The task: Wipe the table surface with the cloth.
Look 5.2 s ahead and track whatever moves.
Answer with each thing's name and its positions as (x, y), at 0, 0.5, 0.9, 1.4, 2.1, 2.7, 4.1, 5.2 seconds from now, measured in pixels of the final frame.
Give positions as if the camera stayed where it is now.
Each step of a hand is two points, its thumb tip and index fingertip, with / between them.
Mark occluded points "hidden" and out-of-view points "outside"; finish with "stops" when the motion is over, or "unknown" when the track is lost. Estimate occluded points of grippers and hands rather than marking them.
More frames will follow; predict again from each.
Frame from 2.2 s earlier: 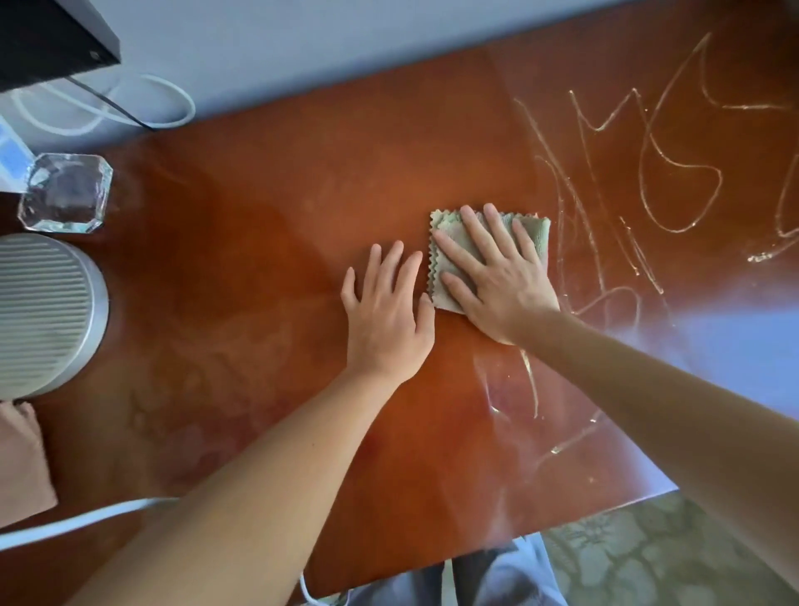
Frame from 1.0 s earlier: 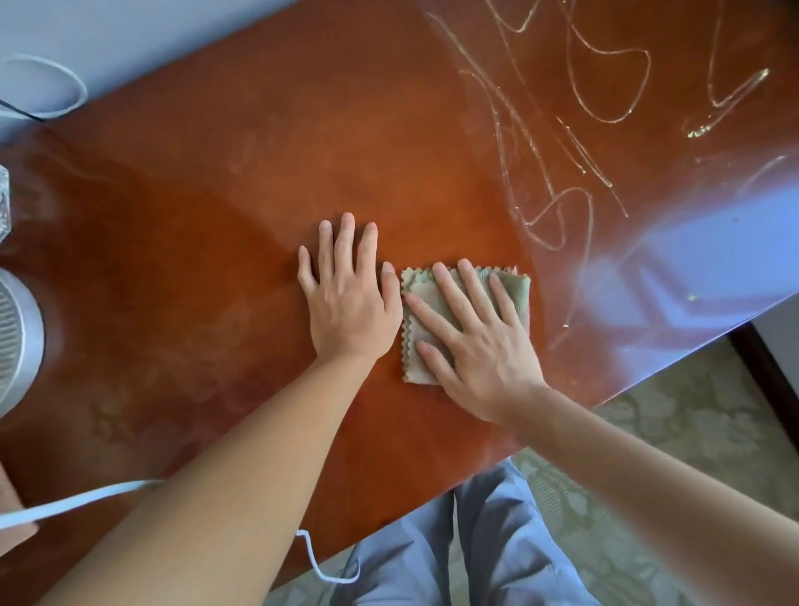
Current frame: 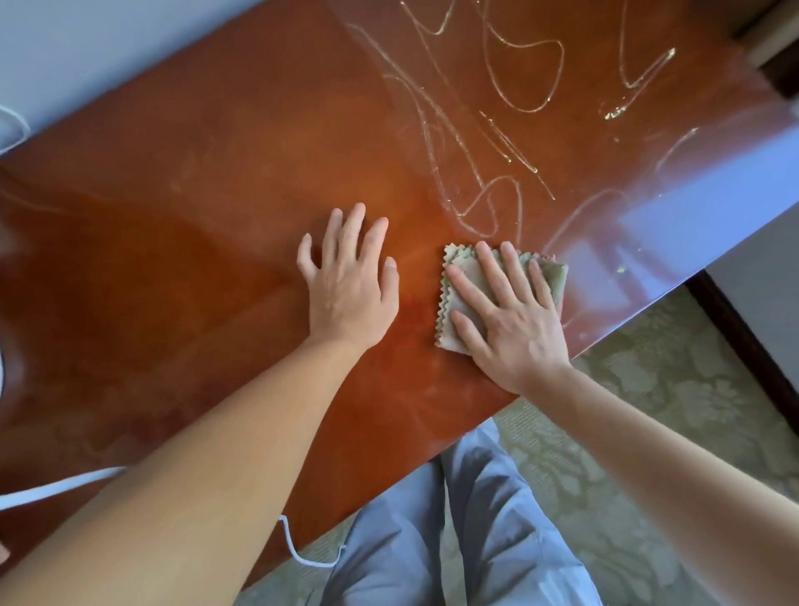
green cloth with zigzag edges: (501, 302) (566, 296) (530, 334) (521, 336) (580, 257) (596, 202) (494, 199) (433, 174)
left hand: (385, 256)/(376, 220) (441, 266)/(432, 227) (441, 266)/(431, 225) (441, 265)/(431, 225) (441, 265)/(431, 225) (440, 265)/(431, 227) (439, 270)/(429, 234) (372, 210)/(361, 179)
right hand: (458, 309)/(455, 263) (527, 298)/(527, 253) (490, 338)/(484, 296) (486, 342)/(477, 297) (538, 259)/(536, 218) (556, 205)/(555, 164) (453, 208)/(451, 169) (396, 187)/(386, 149)

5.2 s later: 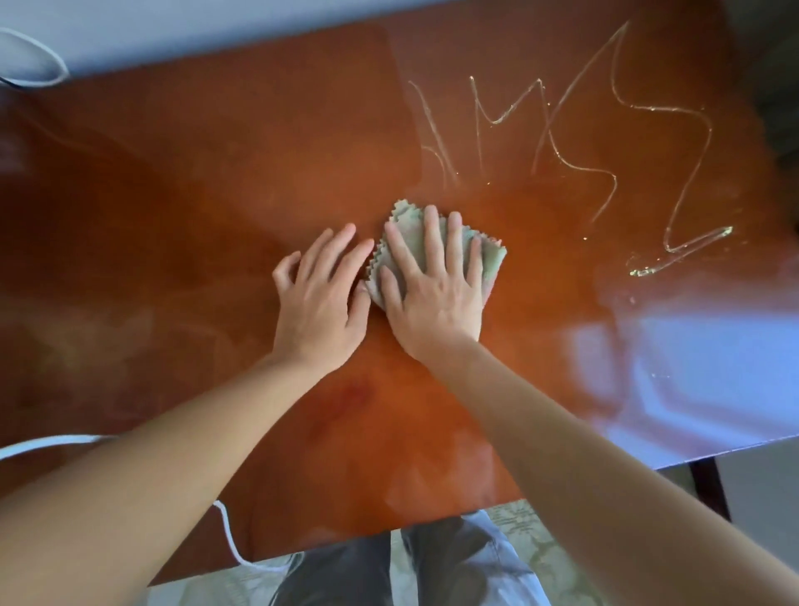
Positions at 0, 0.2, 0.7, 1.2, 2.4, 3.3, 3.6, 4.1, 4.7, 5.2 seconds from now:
green cloth with zigzag edges: (434, 265) (470, 239) (423, 235) (429, 253) (412, 208) (473, 125) (502, 90) (410, 59) (395, 52) (403, 62)
left hand: (358, 281)/(361, 244) (349, 230)/(343, 190) (344, 200)/(338, 166) (345, 197)/(334, 165) (347, 205)/(338, 184) (344, 198)/(338, 175) (383, 134)/(365, 111) (384, 131)/(360, 116) stops
right hand: (391, 266)/(399, 222) (424, 239)/(432, 194) (376, 243)/(375, 202) (392, 267)/(390, 221) (368, 215)/(372, 172) (427, 124)/(436, 82) (458, 95)/(458, 52) (370, 64)/(362, 25) (354, 57)/(345, 22) (366, 71)/(359, 37)

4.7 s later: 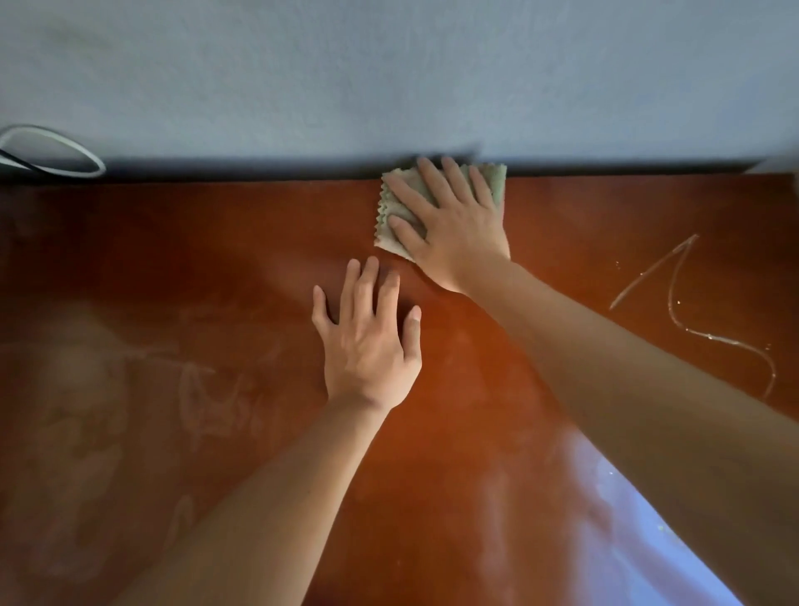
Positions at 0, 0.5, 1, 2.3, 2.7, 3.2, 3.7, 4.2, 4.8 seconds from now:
green cloth with zigzag edges: (441, 216) (448, 230) (570, 235) (589, 258) (698, 247) (746, 258) (776, 272) (672, 225) (687, 307)
left hand: (410, 305)/(385, 273) (411, 306)/(386, 275) (408, 305)/(385, 276) (525, 324)/(497, 283) stops
right hand: (396, 219)/(395, 175) (405, 238)/(407, 193) (521, 232)/(528, 187) (546, 256)/(549, 208) (650, 235)/(663, 192) (708, 242)/(722, 200) (734, 253)/(751, 212) (635, 213)/(641, 171) (646, 293)/(654, 249)

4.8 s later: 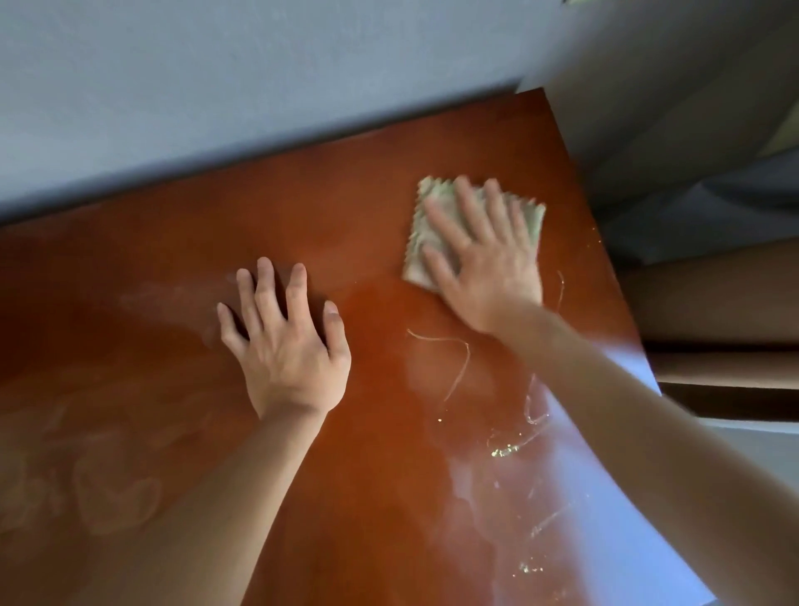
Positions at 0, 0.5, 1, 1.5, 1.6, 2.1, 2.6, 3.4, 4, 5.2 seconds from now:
green cloth with zigzag edges: (474, 241) (471, 251) (451, 291) (422, 326) (421, 329) (441, 333) (511, 313) (485, 367) (503, 380) (617, 371)
left hand: (323, 302)/(289, 270) (323, 303)/(291, 268) (321, 303)/(289, 268) (320, 305)/(289, 269) (322, 304)/(291, 269) (319, 303)/(289, 268) (320, 304)/(296, 267) (390, 381)/(375, 332) stops
right hand: (431, 239)/(435, 192) (432, 256)/(432, 206) (409, 302)/(403, 253) (380, 330)/(387, 280) (374, 337)/(375, 286) (398, 339)/(403, 287) (468, 307)/(481, 260) (449, 374)/(443, 321) (463, 389)/(462, 331) (581, 370)/(594, 317)

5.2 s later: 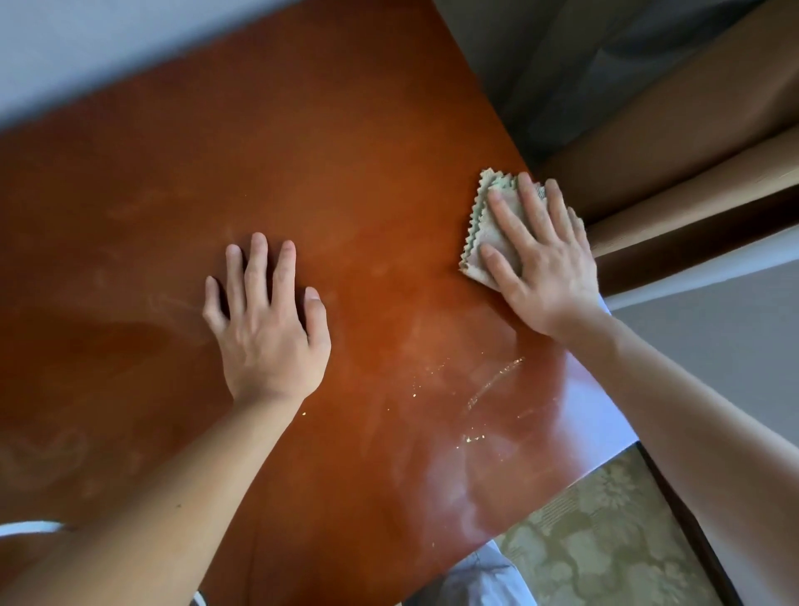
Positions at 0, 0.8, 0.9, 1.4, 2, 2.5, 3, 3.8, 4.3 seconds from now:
green cloth with zigzag edges: (523, 236) (422, 303) (398, 338) (310, 410) (353, 491) (342, 498) (359, 494) (467, 494) (439, 498)
left hand: (302, 287)/(278, 244) (302, 288)/(280, 247) (292, 292)/(281, 252) (228, 437)/(229, 390) (245, 440)/(245, 398) (242, 442)/(247, 400) (268, 437)/(252, 404) (363, 432)/(344, 374) (365, 432)/(345, 377)
right hand: (488, 241)/(496, 189) (378, 311)/(383, 260) (355, 352)/(353, 300) (265, 433)/(255, 375) (309, 506)/(300, 447) (299, 511)/(294, 451) (314, 503)/(313, 444) (426, 500)/(423, 442) (398, 511)/(392, 453)

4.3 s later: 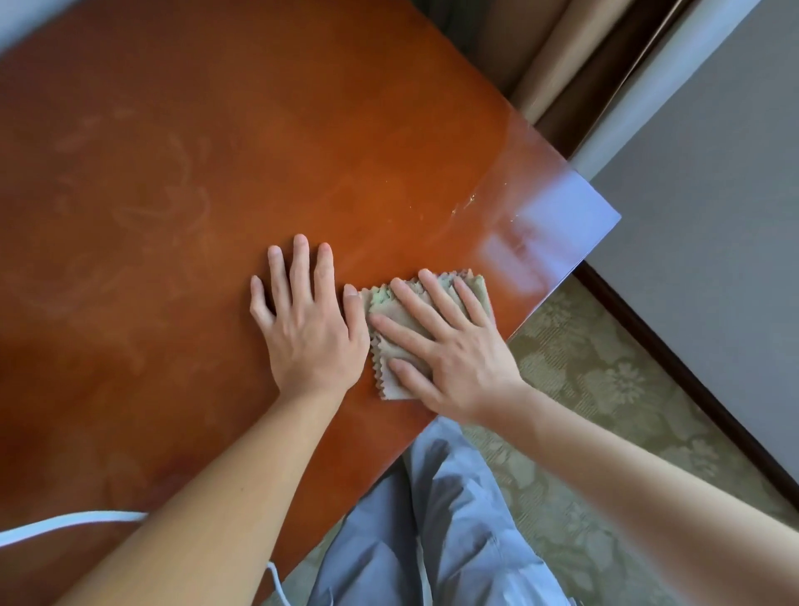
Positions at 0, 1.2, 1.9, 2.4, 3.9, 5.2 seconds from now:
green cloth with zigzag edges: (431, 335) (474, 322) (490, 270) (492, 182) (311, 329) outside
left hand: (345, 286)/(316, 248) (404, 258)/(392, 221) (404, 256)/(388, 222) (402, 258)/(385, 222) (226, 430)/(202, 401) outside
right hand: (396, 355)/(379, 309) (438, 339)/(420, 295) (459, 285)/(440, 244) (460, 192)/(446, 153) (279, 368)/(250, 330) outside

